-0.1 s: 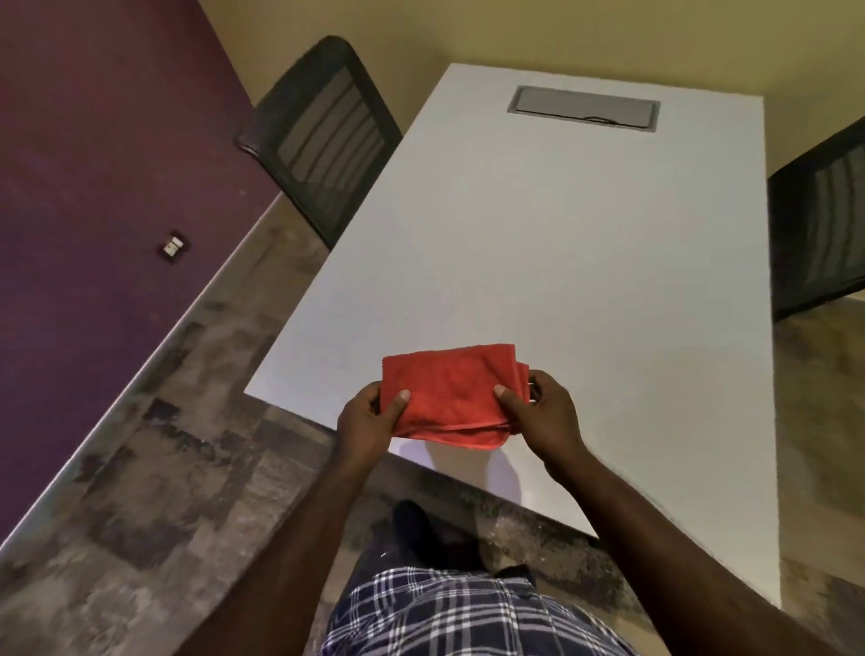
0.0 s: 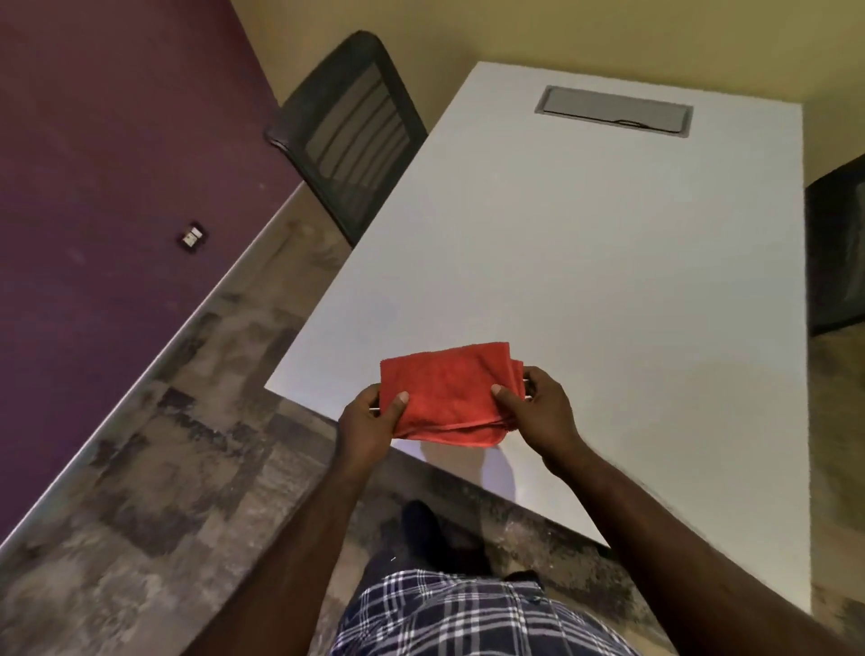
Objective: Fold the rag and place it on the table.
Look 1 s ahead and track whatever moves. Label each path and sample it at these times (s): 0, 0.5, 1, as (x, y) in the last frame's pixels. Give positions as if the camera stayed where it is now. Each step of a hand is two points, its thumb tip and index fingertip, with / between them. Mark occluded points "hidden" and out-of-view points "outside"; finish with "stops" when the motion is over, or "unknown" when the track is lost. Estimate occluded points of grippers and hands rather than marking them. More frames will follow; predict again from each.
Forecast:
red folded rag: (449, 394) (319, 367) (301, 354)
left hand: (399, 389)/(392, 386) (295, 389)/(294, 401) (284, 383)/(285, 400)
right hand: (490, 383)/(498, 371) (351, 350)/(356, 333) (325, 332)/(329, 311)

